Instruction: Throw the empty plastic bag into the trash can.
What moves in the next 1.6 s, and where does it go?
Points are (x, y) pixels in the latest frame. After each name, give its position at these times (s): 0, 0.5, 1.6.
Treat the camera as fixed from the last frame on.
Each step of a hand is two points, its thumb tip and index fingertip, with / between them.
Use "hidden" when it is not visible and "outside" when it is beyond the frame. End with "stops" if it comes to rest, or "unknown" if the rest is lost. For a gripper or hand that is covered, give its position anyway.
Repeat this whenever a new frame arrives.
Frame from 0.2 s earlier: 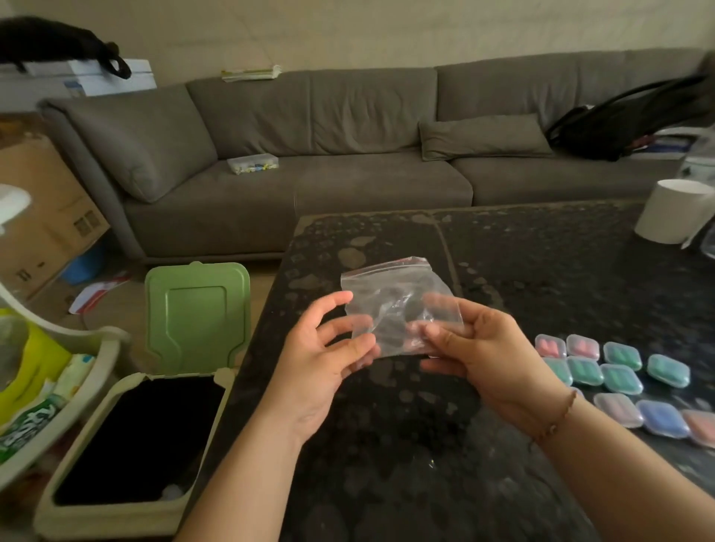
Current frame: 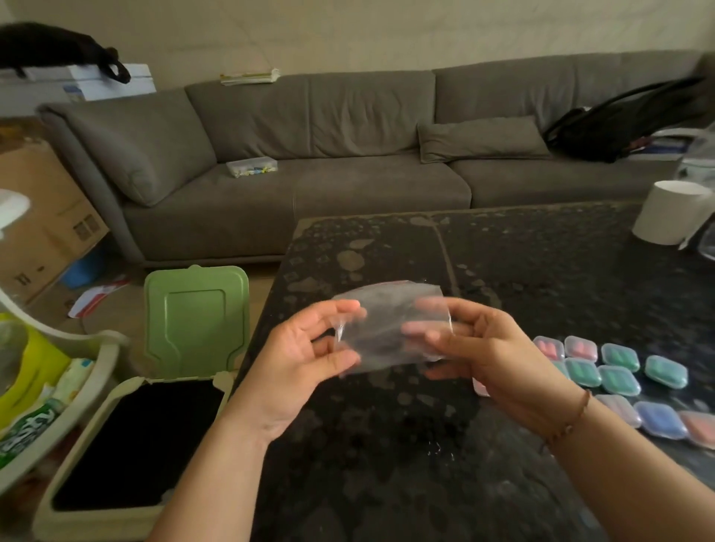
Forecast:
clear plastic zip bag: (391, 326) (390, 338) (382, 346)
left hand: (359, 361)/(364, 311) (338, 324)/(332, 293) (336, 341)/(343, 353)
right hand: (427, 326)/(410, 305) (431, 311)/(423, 317) (406, 339)/(415, 289)

